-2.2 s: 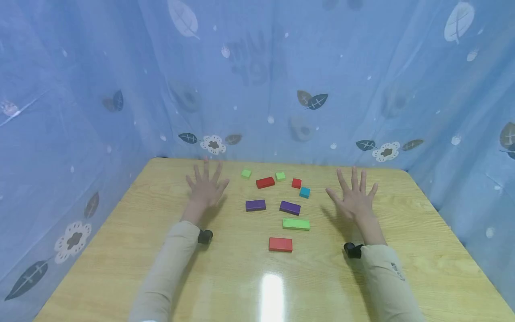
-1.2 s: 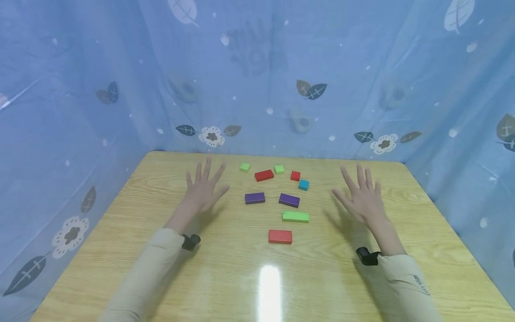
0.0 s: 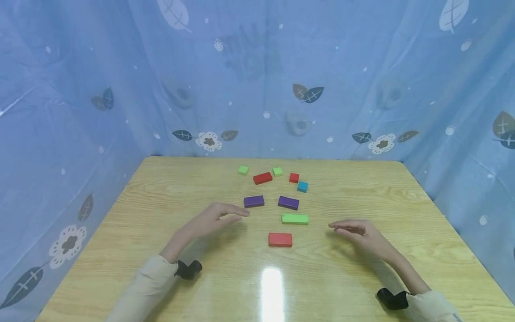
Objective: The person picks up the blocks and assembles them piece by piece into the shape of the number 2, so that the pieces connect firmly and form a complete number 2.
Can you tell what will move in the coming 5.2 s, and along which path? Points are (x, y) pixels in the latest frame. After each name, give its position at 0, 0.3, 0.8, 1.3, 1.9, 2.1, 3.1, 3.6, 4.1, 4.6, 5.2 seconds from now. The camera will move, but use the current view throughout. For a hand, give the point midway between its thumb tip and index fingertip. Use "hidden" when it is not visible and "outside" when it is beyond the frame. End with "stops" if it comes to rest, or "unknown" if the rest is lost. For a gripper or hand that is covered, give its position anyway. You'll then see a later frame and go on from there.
red rectangular block: (280, 240) (280, 240) (280, 240) (280, 240) (271, 242) (267, 242) (277, 252) (281, 256) stops
left hand: (246, 217) (253, 220) (274, 233) (279, 243) (269, 244) (266, 246) (275, 255) (280, 260) stops
right hand: (338, 229) (336, 236) (335, 237) (335, 238) (336, 239) (336, 239) (334, 239) (335, 239) (335, 240) (336, 231) (312, 219)

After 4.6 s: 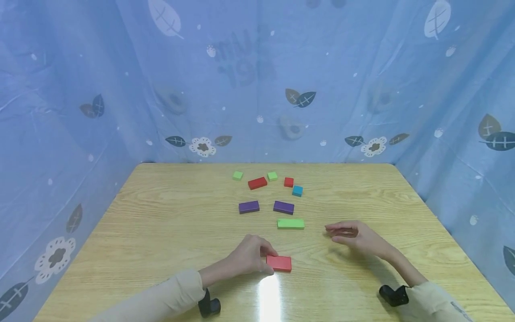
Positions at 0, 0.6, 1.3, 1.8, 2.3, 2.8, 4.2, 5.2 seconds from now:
long green block: (291, 224) (291, 224) (292, 225) (305, 226) (311, 239) (311, 250) (306, 257) (305, 257)
right hand: (332, 234) (308, 223) (301, 226) (316, 229) (323, 241) (323, 252) (317, 260) (306, 258)

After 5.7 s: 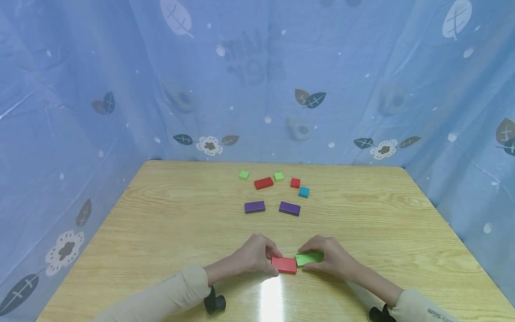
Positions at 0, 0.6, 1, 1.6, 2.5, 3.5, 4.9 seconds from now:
left hand: (281, 270) (281, 269) (281, 270) (281, 270) (257, 191) (260, 206) (264, 207)

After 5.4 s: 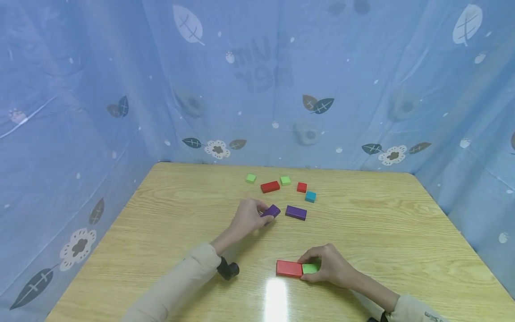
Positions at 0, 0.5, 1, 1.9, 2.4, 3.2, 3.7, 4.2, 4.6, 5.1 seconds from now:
purple rectangular block: (271, 213) (283, 226) (290, 240) (291, 250) stops
left hand: (274, 216) (285, 230) (291, 244) (294, 254) (294, 251) (292, 253) (289, 260) stops

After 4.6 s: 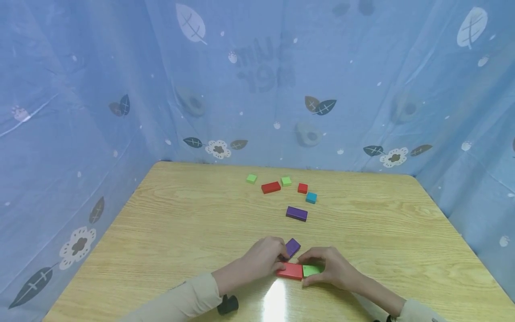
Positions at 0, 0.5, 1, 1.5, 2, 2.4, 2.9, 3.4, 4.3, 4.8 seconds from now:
purple rectangular block: (297, 214) (297, 214) (297, 214) (297, 214) (299, 211) (305, 213) (306, 218) (305, 227) (304, 233) (303, 234)
right hand: (304, 272) (329, 203) (315, 191) (302, 208) (304, 214) (310, 217) (311, 222) (311, 230) (308, 235) (305, 235)

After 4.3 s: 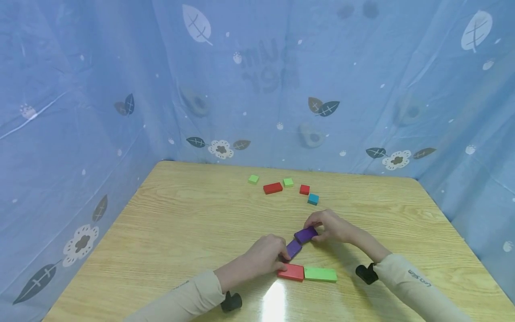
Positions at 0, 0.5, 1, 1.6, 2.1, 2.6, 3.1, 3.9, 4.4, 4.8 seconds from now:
right hand: (310, 236) (307, 236) (303, 232) (302, 231) (304, 232) (309, 216) (330, 177) (319, 193) (318, 197) (325, 192)

